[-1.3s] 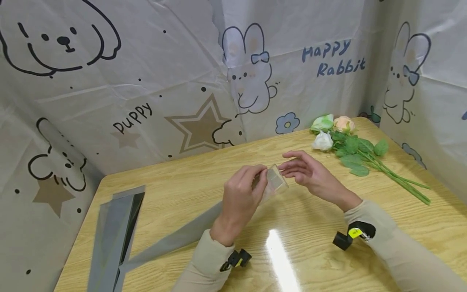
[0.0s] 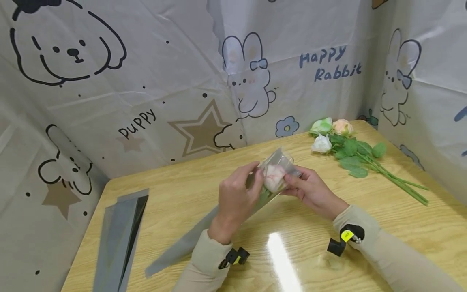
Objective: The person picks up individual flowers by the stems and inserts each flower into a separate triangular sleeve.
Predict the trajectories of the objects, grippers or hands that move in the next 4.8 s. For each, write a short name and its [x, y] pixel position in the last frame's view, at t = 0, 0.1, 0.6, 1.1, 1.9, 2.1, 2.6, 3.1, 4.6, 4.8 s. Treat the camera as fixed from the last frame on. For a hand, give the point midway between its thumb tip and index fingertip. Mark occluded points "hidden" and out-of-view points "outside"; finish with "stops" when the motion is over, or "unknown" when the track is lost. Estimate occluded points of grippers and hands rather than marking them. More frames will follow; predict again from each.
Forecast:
pink rose in grey sleeve: [213, 221] [215, 220] [259, 204] [278, 218] [278, 226] [277, 225] [279, 229] stops
grey triangular sleeve: [117, 243] [117, 243] [117, 243] [117, 243] [117, 243] [117, 243] [117, 243] [117, 243] [124, 216] [123, 218]
left hand: [254, 167] [254, 167] [254, 180] [261, 208] [259, 219] [258, 220] [246, 213] [177, 187] [117, 214] [117, 212]
right hand: [274, 172] [277, 169] [292, 147] [272, 148] [260, 166] [261, 169] [265, 166] [276, 164] stops

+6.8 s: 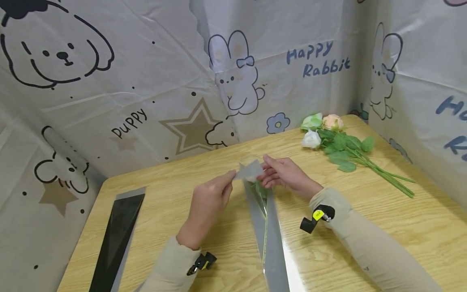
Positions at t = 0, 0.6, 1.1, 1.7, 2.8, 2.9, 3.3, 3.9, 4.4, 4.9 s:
grey triangular sleeve: [215, 203] [213, 219] [215, 216] [216, 219] [214, 219] [214, 219] [216, 221] [217, 222] [217, 219] [218, 218]
left hand: [228, 175] [258, 186] [260, 170] [266, 167] [265, 169] [264, 168] [263, 166] [261, 164] [265, 166] [270, 169]
right hand: [255, 164] [262, 162] [263, 166] [265, 170] [266, 171] [266, 171] [266, 171] [267, 166] [269, 164] [261, 175]

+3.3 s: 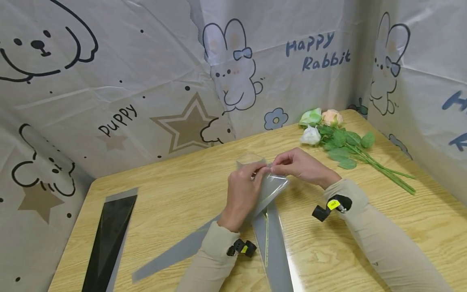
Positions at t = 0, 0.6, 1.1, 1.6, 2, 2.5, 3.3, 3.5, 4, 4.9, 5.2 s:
grey triangular sleeve: [215, 226] [216, 227] [216, 223] [218, 222] [220, 215] [219, 212] [219, 208] [218, 210] [219, 211] [221, 208] [222, 207]
left hand: [263, 165] [260, 163] [265, 165] [270, 168] [272, 169] [273, 174] [267, 173] [267, 171] [269, 172] [271, 173] [274, 172]

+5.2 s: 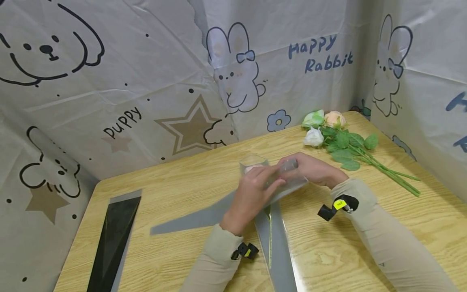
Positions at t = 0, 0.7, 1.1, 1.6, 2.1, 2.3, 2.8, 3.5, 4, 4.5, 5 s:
left hand: [277, 173] [274, 175] [273, 175] [275, 176] [271, 174] [271, 173] [271, 174] [268, 172] stops
right hand: [269, 175] [272, 171] [274, 168] [273, 169] [275, 171] [275, 171] [276, 170] [285, 160] [309, 141] [320, 141] [317, 145]

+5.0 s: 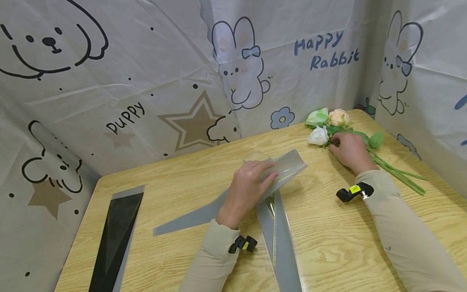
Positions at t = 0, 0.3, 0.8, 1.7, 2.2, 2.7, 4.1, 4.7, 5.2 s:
white rose: [346, 150] [345, 151] [343, 144] [343, 133] [340, 126] [343, 122] [366, 112] [368, 111] [351, 119]
right hand: [322, 143] [320, 144] [319, 137] [321, 120] [323, 112] [328, 108] [378, 85] [382, 85] [362, 93]

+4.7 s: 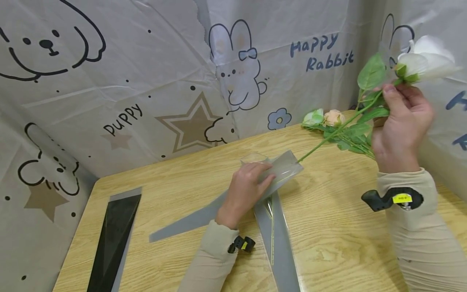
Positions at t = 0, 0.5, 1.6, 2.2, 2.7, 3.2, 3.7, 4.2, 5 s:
white rose: [362, 112] [346, 120] [318, 128] [310, 135] [306, 136] [298, 141] [293, 144] [289, 146] [293, 143]
left hand: [267, 170] [267, 169] [268, 167] [269, 167] [267, 165] [270, 166] [267, 164] [266, 163] [264, 162]
right hand: [375, 86] [356, 94] [321, 108] [310, 115] [306, 118] [299, 123] [292, 127] [287, 129] [292, 125]

